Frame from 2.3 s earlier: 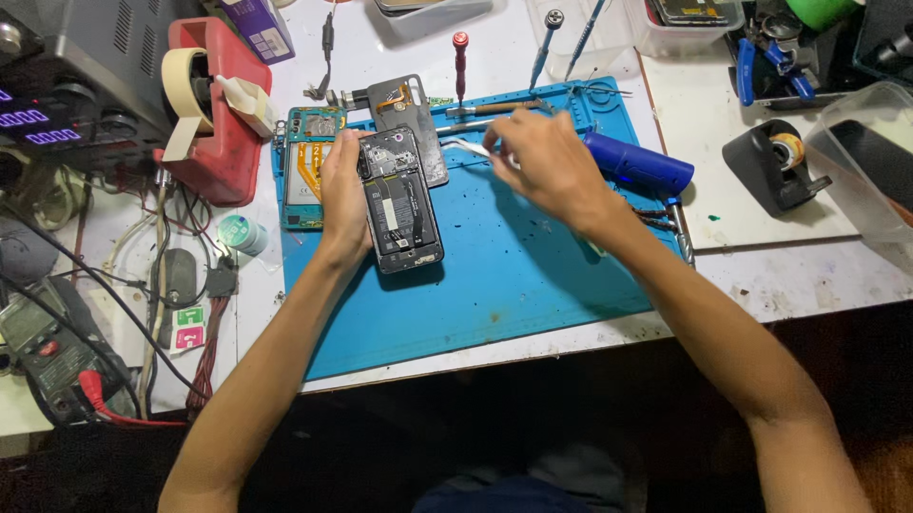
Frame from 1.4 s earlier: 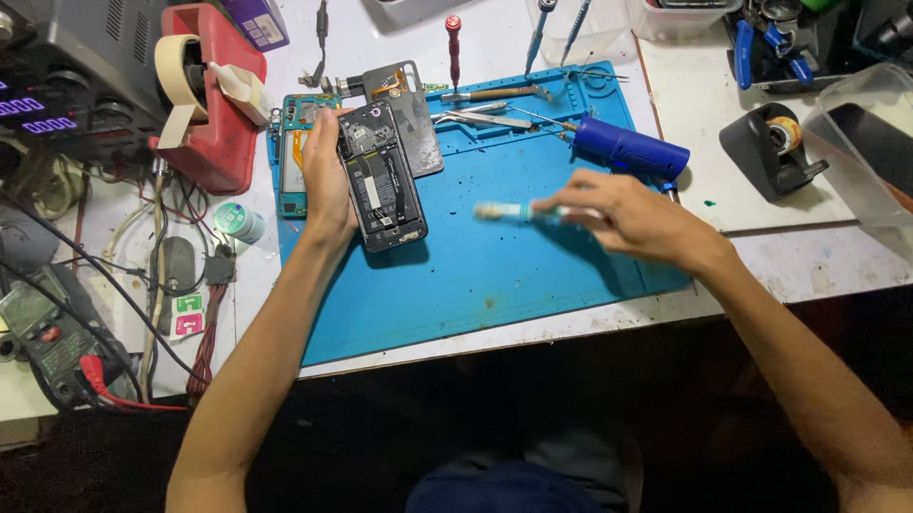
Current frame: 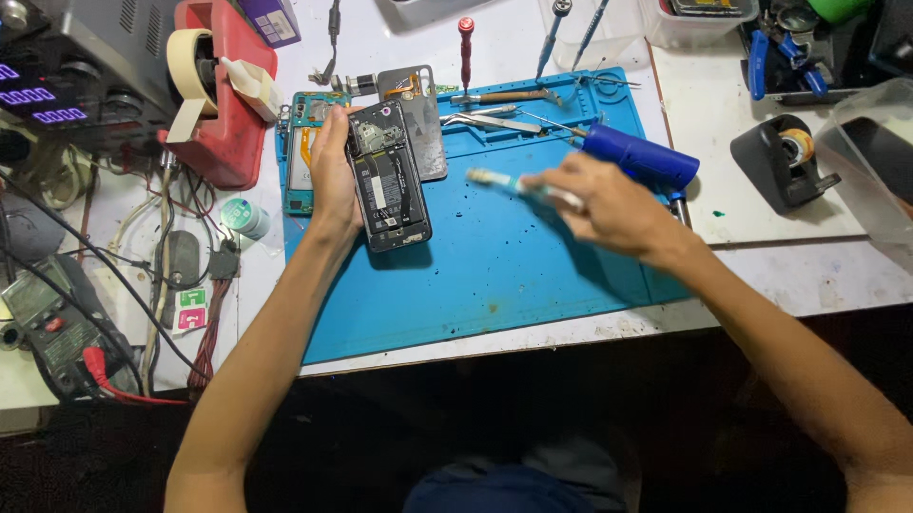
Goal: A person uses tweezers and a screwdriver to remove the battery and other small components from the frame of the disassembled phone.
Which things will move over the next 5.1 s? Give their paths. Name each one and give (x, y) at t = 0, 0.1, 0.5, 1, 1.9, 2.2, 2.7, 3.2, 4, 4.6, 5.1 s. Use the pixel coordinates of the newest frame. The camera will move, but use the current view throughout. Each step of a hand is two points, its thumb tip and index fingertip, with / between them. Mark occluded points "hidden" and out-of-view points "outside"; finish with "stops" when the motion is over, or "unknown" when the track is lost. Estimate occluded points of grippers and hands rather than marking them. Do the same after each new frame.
opened black phone: (388, 177) (388, 177) (383, 176) (349, 158) (350, 157) (348, 156) (332, 148) (312, 139) (324, 144) (348, 156) (349, 158)
white and green toothbrush: (539, 190) (526, 232) (508, 281) (613, 219) (574, 292) (501, 288) (525, 172) (443, 225) (444, 293) (488, 352) (516, 269)
left hand: (337, 109)/(364, 108) (336, 108)/(362, 109) (332, 106)/(360, 105) (299, 94)/(325, 95) (300, 95)/(329, 93) (297, 92)/(323, 91) (278, 85)/(313, 88) (251, 80)/(285, 71) (264, 81)/(294, 79) (293, 90)/(317, 93) (294, 92)/(324, 95)
right hand: (553, 202)/(526, 194) (546, 236)/(515, 232) (537, 289)/(496, 283) (619, 248)/(607, 216) (604, 326)/(577, 284) (521, 302)/(492, 285) (536, 192)/(515, 163) (460, 246)/(434, 225) (460, 313)/(424, 294) (504, 360)/(470, 356) (534, 285)/(506, 271)

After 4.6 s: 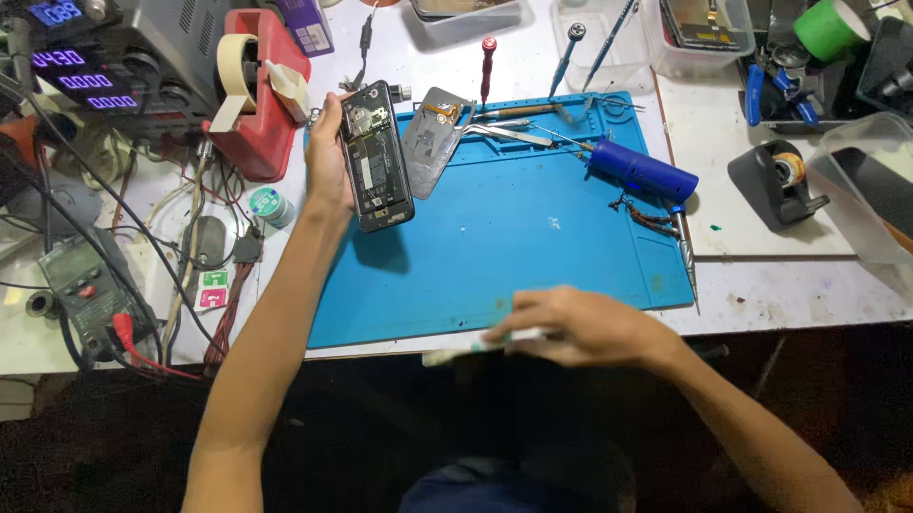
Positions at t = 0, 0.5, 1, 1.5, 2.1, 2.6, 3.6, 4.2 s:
white and green toothbrush: (499, 342) (529, 265) (558, 207) (574, 208) (563, 195) (557, 191) (516, 341) (550, 236)
left hand: (333, 94)/(354, 98) (335, 96)/(360, 101) (335, 95)/(359, 99) (335, 98)/(362, 98) (339, 101)/(363, 100) (337, 101)/(363, 99) (341, 101)/(367, 101) (350, 103)/(377, 108)
right hand: (514, 350)/(482, 345) (545, 281)/(519, 266) (562, 219)/(546, 198) (584, 217)/(565, 198) (568, 208)/(555, 186) (573, 212)/(554, 184) (545, 337)/(507, 329) (561, 253)/(544, 225)

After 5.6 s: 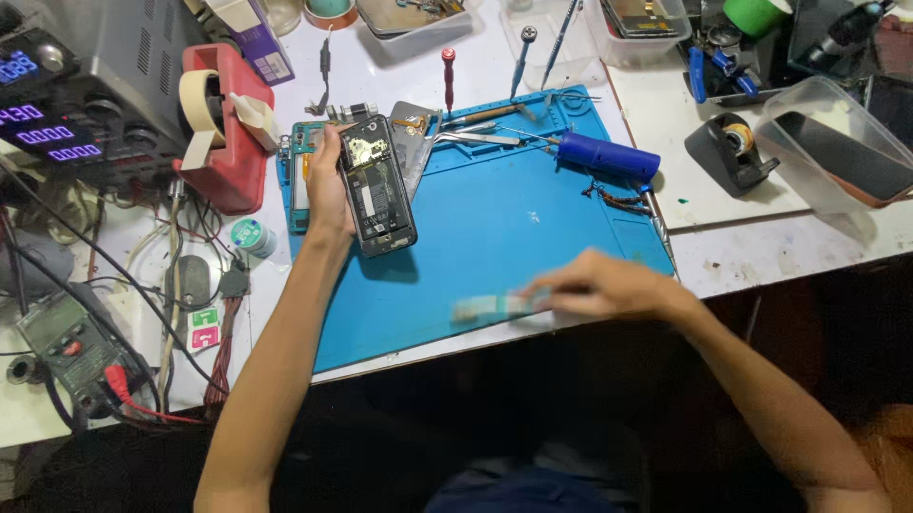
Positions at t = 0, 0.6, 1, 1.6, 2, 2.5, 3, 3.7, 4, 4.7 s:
opened black phone: (377, 187) (379, 184) (379, 184) (376, 184) (388, 186) (389, 186) (392, 186) (391, 189) (395, 191) (461, 227)
white and green toothbrush: (525, 304) (498, 207) (504, 194) (543, 263) (630, 230) (663, 237) (676, 243) (617, 223) (621, 156) (618, 107)
left hand: (329, 126)/(355, 123) (330, 129)/(358, 126) (330, 129)/(357, 126) (332, 125)/(360, 123) (345, 129)/(367, 129) (344, 127)/(367, 131) (344, 128)/(370, 130) (345, 129)/(370, 130) (349, 129)/(376, 134) (455, 184)/(451, 174)
right hand: (545, 302)/(513, 297) (504, 230)/(486, 224) (510, 221)/(496, 215) (585, 304)/(553, 272) (649, 268)/(632, 242) (668, 271)/(651, 245) (671, 277)/(651, 249) (590, 259)/(566, 236) (608, 209)/(581, 186) (638, 115)/(633, 107)

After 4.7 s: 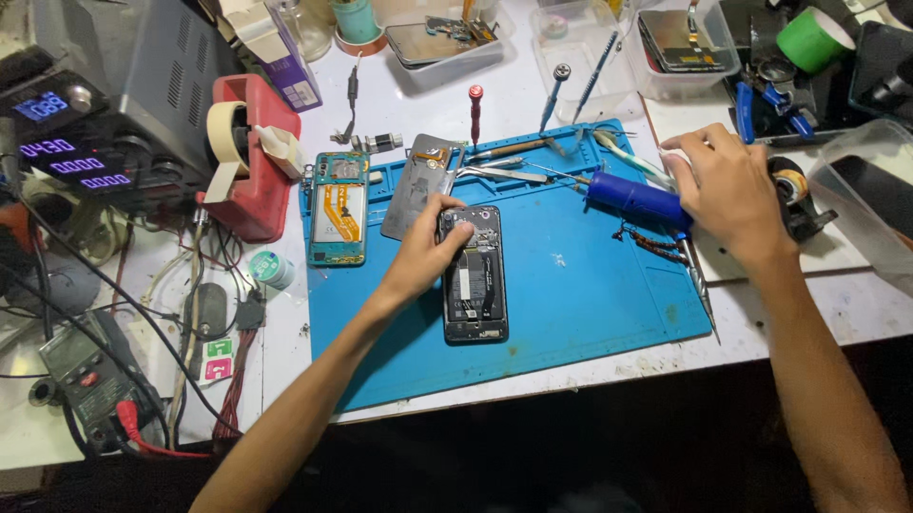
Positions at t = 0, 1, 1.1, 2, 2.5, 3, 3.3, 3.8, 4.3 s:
white and green toothbrush: (649, 170) (678, 174) stops
blue rotary tool with thin metal shaft: (635, 200) (577, 189) (573, 203) (579, 211) (589, 203) (596, 200) (602, 200) (606, 196) (693, 146)
left hand: (470, 227)/(466, 214) (468, 218)/(445, 218) (478, 229)/(455, 191) (502, 251)/(501, 249) (509, 255)/(505, 252) (517, 262)/(518, 259) (524, 267)/(528, 265) (525, 265)/(530, 266) (512, 275)/(505, 269)
right hand: (670, 159)/(666, 149) (564, 215)/(564, 176) (568, 223)/(556, 186) (577, 222)/(562, 194) (591, 210)/(578, 184) (599, 205)/(587, 182) (602, 194)/(595, 177) (610, 188)/(603, 170) (657, 133)/(689, 129)

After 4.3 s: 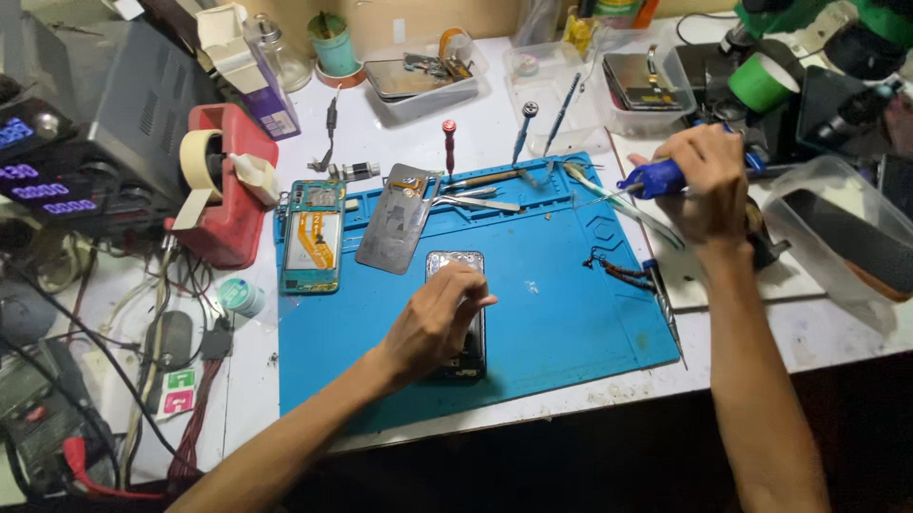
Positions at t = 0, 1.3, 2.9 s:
blue rotary tool with thin metal shaft: (666, 177) (572, 230) (651, 189)
left hand: (491, 302)/(483, 296) (492, 287)/(493, 287) (448, 255)/(450, 258)
right hand: (631, 164)/(662, 161) (570, 225)/(562, 209) (625, 161)/(651, 174)

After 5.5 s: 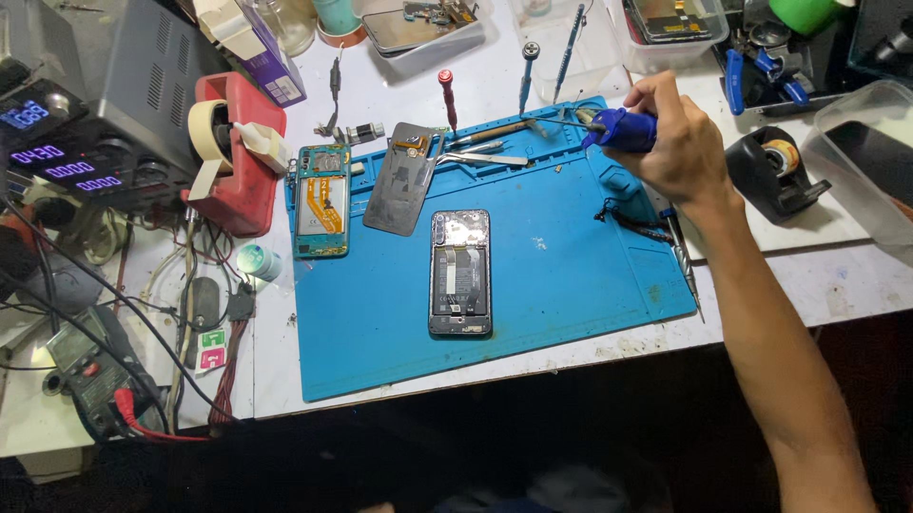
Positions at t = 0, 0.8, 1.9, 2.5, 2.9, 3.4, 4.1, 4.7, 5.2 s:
opened black phone: (459, 274) (458, 276) (407, 170) (365, 170) (377, 174) stops
blue rotary tool with thin metal shaft: (628, 131) (606, 141) (578, 143) (526, 234) (517, 248) stops
left hand: (399, 494)/(390, 500) (466, 256)/(454, 202) (420, 174)/(428, 152) (315, 148)/(390, 143) (324, 154)/(399, 148) (325, 159)/(400, 152) stops
right hand: (600, 150)/(637, 101) (587, 160)/(605, 126) (564, 170)/(555, 122) (508, 255)/(508, 228) (499, 271)/(500, 242) stops

